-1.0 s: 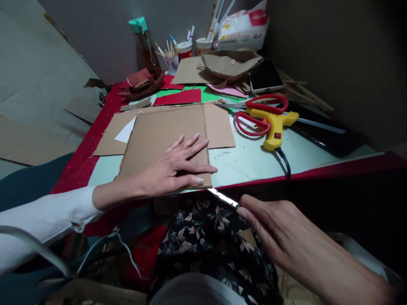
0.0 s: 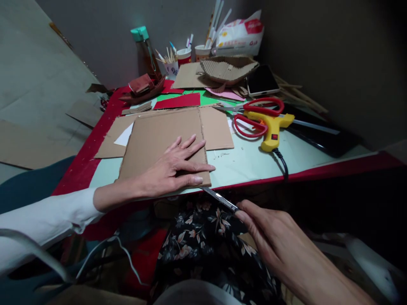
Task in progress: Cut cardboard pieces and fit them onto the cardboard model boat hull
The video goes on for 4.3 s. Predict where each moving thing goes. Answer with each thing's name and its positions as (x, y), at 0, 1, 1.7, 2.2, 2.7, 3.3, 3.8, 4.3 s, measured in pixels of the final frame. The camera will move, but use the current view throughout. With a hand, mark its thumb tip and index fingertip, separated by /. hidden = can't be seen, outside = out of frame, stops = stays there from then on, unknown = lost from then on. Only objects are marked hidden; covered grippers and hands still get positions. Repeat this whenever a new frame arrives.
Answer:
large brown cardboard sheet with blue print on one side: (167, 147) (165, 144) (166, 143) (164, 144) (165, 146) (164, 147) (168, 142) (173, 140)
metal utility knife: (229, 205) (224, 199) (215, 196) (213, 196) (208, 199) (238, 212) (223, 187) (227, 195)
left hand: (204, 180)/(214, 168) (198, 181)/(210, 165) (199, 181)/(211, 169) (199, 182)/(209, 169) (199, 184)/(209, 171) (194, 166)/(202, 158) (195, 185)/(186, 185) (200, 176)/(188, 177)
right hand: (236, 210)/(237, 231) (234, 209)/(230, 226) (219, 200)/(222, 219) (214, 200)/(220, 219) (211, 206)/(214, 224) (255, 234)/(241, 212) (232, 194)/(230, 212) (230, 198)/(232, 217)

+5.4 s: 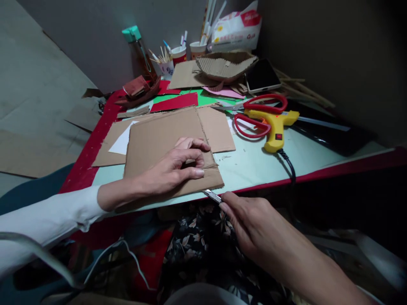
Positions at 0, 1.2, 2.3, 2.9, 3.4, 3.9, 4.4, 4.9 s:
metal utility knife: (218, 199) (216, 212) (205, 211) (194, 208) (202, 203) (205, 212) (205, 211) (199, 211)
left hand: (206, 173)/(200, 174) (207, 177)/(200, 178) (207, 176)/(197, 181) (206, 175)/(197, 180) (210, 170)/(201, 175) (211, 169)/(202, 173) (197, 180)/(221, 174) (195, 183)/(214, 173)
right hand: (225, 205)/(221, 219) (220, 217)/(224, 238) (207, 217)/(211, 233) (197, 213)/(199, 228) (206, 208)/(206, 223) (209, 221)/(216, 241) (210, 216)/(213, 235) (203, 217)/(203, 235)

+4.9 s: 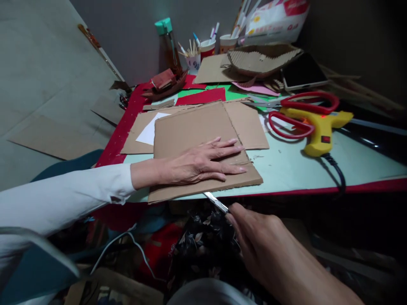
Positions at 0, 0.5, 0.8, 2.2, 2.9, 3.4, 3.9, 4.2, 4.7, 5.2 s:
large brown cardboard sheet with blue print on one side: (198, 147) (197, 148) (197, 148) (209, 161) (214, 142) (207, 145) stops
metal utility knife: (225, 208) (213, 230) (227, 228) hidden (227, 201) (221, 202) (222, 208) (214, 201) (208, 203) (201, 204)
right hand: (230, 216)/(229, 234) (220, 231)/(221, 252) (240, 240)/(238, 263) (279, 237)/(263, 232) (231, 206)/(232, 225) (228, 207)/(224, 223) (227, 215)/(227, 232) (219, 208)/(220, 223) (214, 210)/(215, 225) (208, 211)/(210, 228)

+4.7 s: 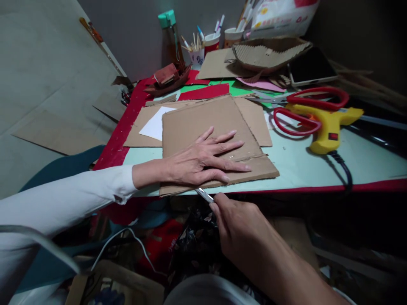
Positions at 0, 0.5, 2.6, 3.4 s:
large brown cardboard sheet with blue print on one side: (209, 142) (209, 142) (205, 139) (200, 143)
metal utility knife: (210, 199) (203, 200) (321, 203) (235, 134)
left hand: (229, 180)/(247, 170) (229, 180)/(246, 169) (211, 194)/(213, 163) (181, 200)/(195, 195)
right hand: (216, 206)/(216, 221) (210, 207)/(212, 223) (314, 221)/(304, 216) (233, 151)/(236, 148)

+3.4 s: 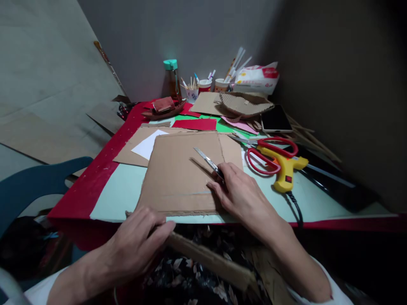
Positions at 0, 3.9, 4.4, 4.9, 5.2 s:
large brown cardboard sheet with blue print on one side: (184, 172) hidden hidden hidden (165, 112)
metal utility knife: (215, 168) hidden hidden hidden (250, 134)
narrow cardboard strip: (197, 252) (216, 93) hidden hidden hidden
left hand: (159, 228)/(174, 224) (211, 94)/(210, 95) unknown

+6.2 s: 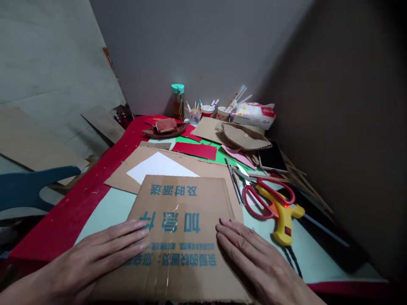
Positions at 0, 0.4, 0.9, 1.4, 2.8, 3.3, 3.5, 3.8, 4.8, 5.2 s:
large brown cardboard sheet with blue print on one side: (179, 230) (179, 228) (181, 227) (181, 227) (177, 225) (179, 201) (177, 207) (173, 215) (175, 229) (177, 222)
left hand: (113, 262)/(145, 244) (114, 267)/(145, 245) (113, 277)/(140, 246) (114, 275)/(143, 244) (144, 290)/(169, 259) unknown
right hand: (242, 264)/(215, 237) (237, 267)/(210, 244) (240, 265)/(211, 240) (239, 271)/(211, 239) (196, 266)/(181, 241) (197, 221)/(191, 229) unknown

